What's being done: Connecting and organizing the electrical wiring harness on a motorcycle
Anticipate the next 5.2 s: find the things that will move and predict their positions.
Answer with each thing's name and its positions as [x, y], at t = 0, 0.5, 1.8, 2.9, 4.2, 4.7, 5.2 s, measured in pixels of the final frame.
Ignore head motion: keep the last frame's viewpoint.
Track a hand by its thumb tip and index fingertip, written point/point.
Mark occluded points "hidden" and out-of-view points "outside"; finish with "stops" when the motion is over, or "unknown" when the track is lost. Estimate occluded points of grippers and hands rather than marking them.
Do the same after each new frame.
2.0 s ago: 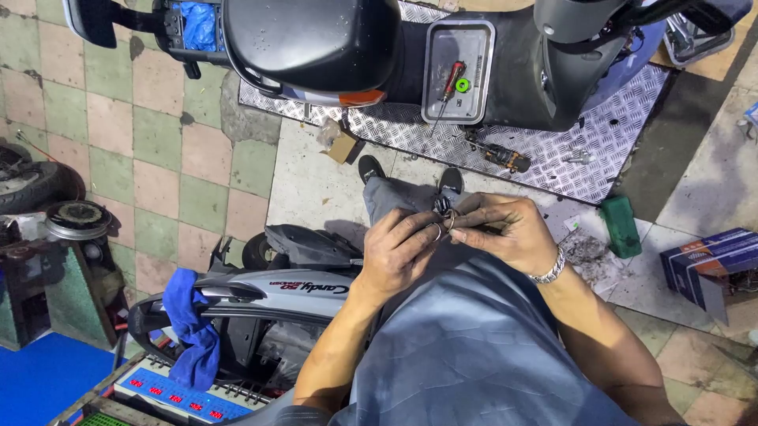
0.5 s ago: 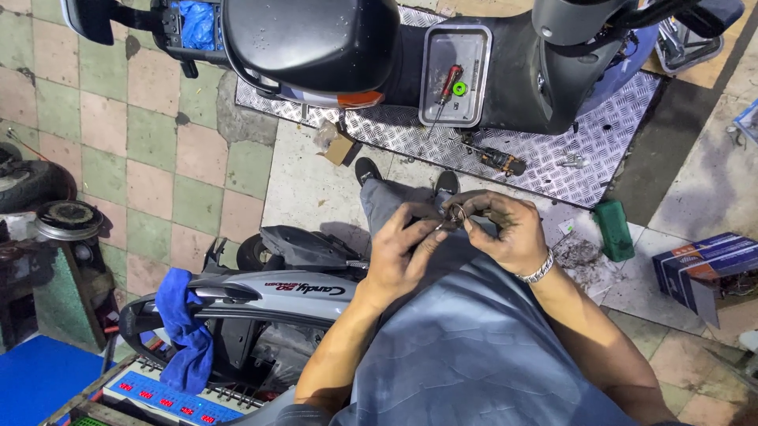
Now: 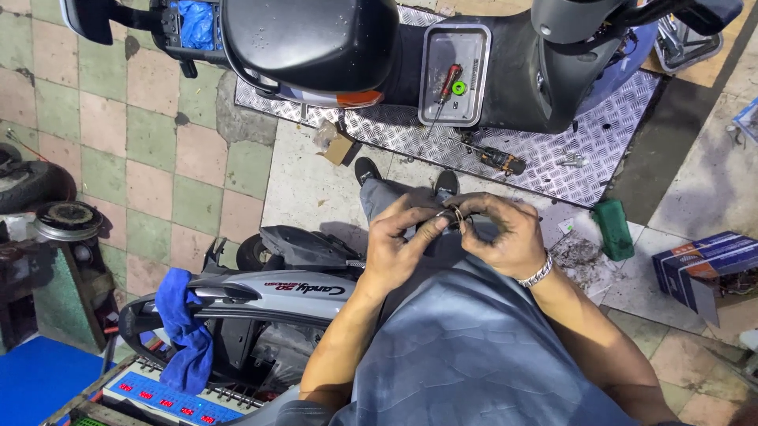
bunch of keys with black fob: [454, 219] [455, 218] [452, 217] [427, 151] [485, 90] [508, 82] [513, 83]
left hand: [447, 218]/[444, 215] [454, 226]/[452, 222] [445, 228]/[449, 224] [405, 146]/[397, 137] [487, 83]/[487, 89] [510, 87]/[510, 74] [513, 86]/[515, 83]
right hand: [458, 225]/[463, 205] [455, 225]/[457, 197] [455, 210]/[454, 208] [449, 158]/[444, 156] [433, 170]/[440, 167] [445, 176]/[451, 173] [449, 178]/[456, 176]

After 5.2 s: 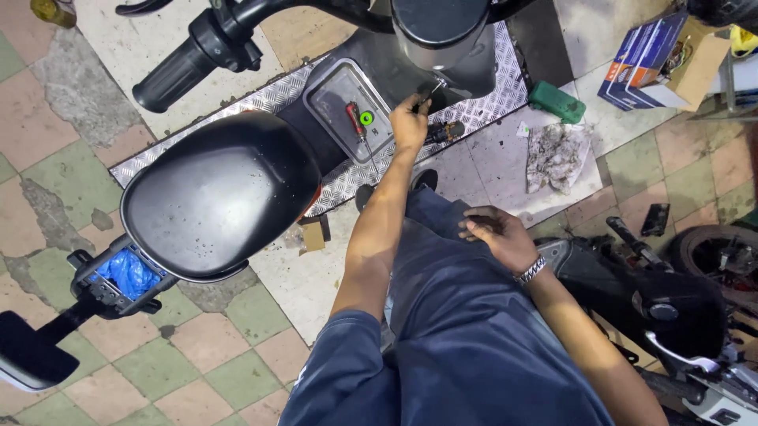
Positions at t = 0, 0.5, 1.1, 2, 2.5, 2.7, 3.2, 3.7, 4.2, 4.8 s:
wiring harness with white connectors: hidden hidden hidden hidden [497, 29] [497, 29] [515, 31] outside [560, 6] outside
left hand: [428, 100]/[427, 97] [445, 77]/[432, 91] [445, 90]/[430, 86] [426, 86]/[415, 90] [511, 118]/[495, 121] [504, 68]/[480, 72] [504, 47]/[489, 61] [541, 62]/[523, 57] [528, 42]/[513, 30] [493, 1]/[478, 15]
right hand: [465, 223]/[464, 213] [475, 220]/[474, 211] [476, 214]/[475, 205] [514, 156]/[506, 153] [600, 73]/[589, 70] [574, 87]/[567, 86] [551, 41]/[545, 42] [564, 34]/[539, 28] [540, 44]/[533, 44] [532, 0]/[518, 33]

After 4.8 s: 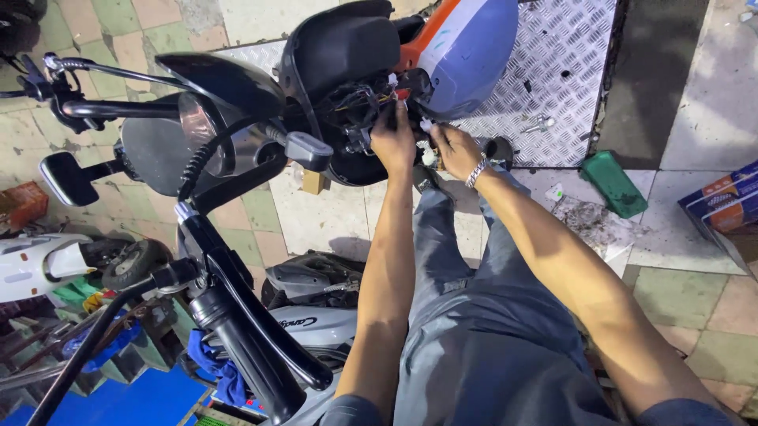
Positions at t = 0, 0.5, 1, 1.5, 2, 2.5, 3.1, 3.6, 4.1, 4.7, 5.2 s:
bunch of keys with black fob: hidden hidden hidden hidden hidden hidden [357, 184] [349, 168] [342, 153] [337, 153] hidden
left hand: [400, 103]/[395, 104] [397, 118]/[397, 125] [395, 115]/[397, 126] [398, 113]/[399, 126] [400, 116]/[401, 129] [396, 117]/[405, 118] [350, 178]/[355, 172] [338, 167]/[338, 154] [349, 144]/[356, 140] [343, 147]/[346, 141] [356, 156]/[358, 161]
right hand: [430, 122]/[428, 139] [418, 136]/[416, 141] [415, 130]/[420, 130] [421, 124]/[424, 127] [412, 126]/[414, 132] [407, 125]/[402, 134] [412, 178]/[422, 170] [384, 197]/[388, 189] [411, 180]/[418, 173] [400, 194]/[406, 187] [416, 208]/[420, 201]

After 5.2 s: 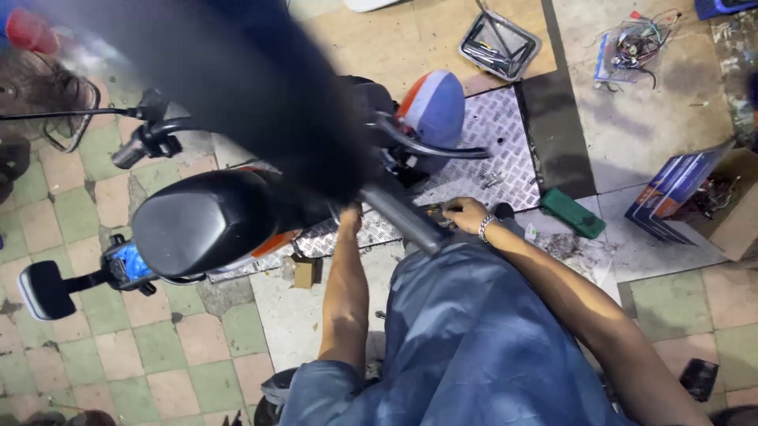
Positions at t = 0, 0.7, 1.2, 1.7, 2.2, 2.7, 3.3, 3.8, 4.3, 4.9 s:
wiring harness with white connectors: [413, 149] [413, 149] [413, 149] [408, 145] [408, 135] [398, 134] [397, 116] [399, 109] stops
left hand: [368, 200]/[370, 206] [360, 226]/[361, 235] [446, 179]/[446, 180] [448, 163]/[448, 164] [422, 141]/[421, 140] [454, 145]/[458, 147] [490, 109]/[489, 113] [416, 104]/[413, 112] [399, 100]/[400, 112] [397, 106]/[395, 109]
right hand: [439, 214]/[439, 211] [548, 226]/[545, 225] [516, 166]/[517, 166] [412, 136]/[397, 119] [413, 115]/[410, 114] [406, 112]/[398, 122] [405, 110]/[400, 112] [405, 106]/[398, 108] [406, 97]/[390, 97] [407, 100]/[395, 101]

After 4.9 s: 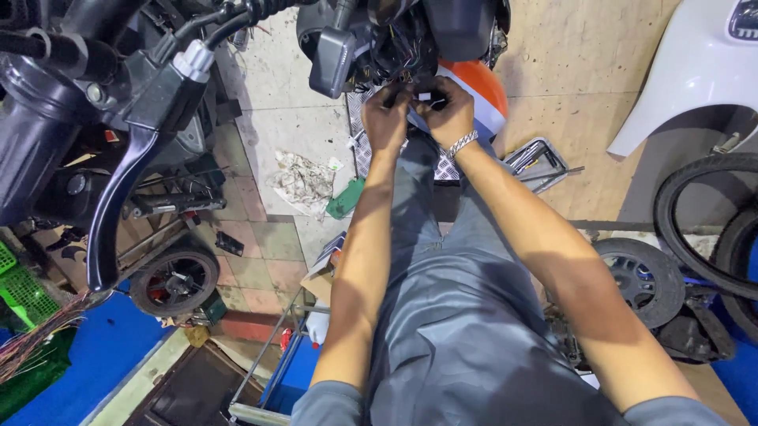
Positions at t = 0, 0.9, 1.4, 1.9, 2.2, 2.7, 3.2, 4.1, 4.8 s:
wiring harness with white connectors: [417, 90] [413, 91] [413, 89] [409, 83] [409, 81] [409, 82] [415, 88] [409, 89] [414, 72]
left hand: [408, 88]/[409, 82] [403, 104]/[407, 100] [415, 96]/[412, 97] [408, 85]/[404, 82] [401, 94]/[398, 89] [403, 91]/[402, 86] [410, 95]/[408, 86] [405, 89]/[395, 85] [406, 120]/[402, 119]
right hand: [416, 102]/[417, 85] [420, 98]/[415, 87] [417, 95]/[416, 84] [413, 98]/[416, 87] [419, 85]/[423, 82] [414, 89]/[415, 87] [415, 89]/[416, 92] [416, 97]/[414, 93] [435, 111]/[441, 96]

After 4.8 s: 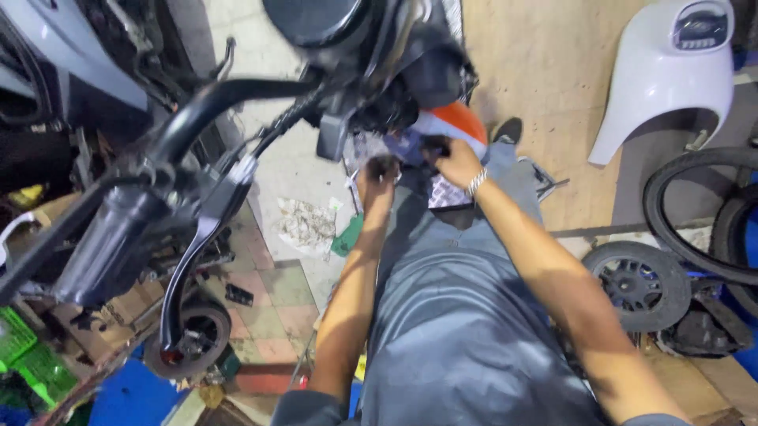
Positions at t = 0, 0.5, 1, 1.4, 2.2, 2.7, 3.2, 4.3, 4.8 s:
left hand: [396, 162]/[392, 160] [610, 98]/[604, 93] outside outside unknown
right hand: [420, 151]/[423, 137] [649, 90]/[642, 83] outside outside unknown

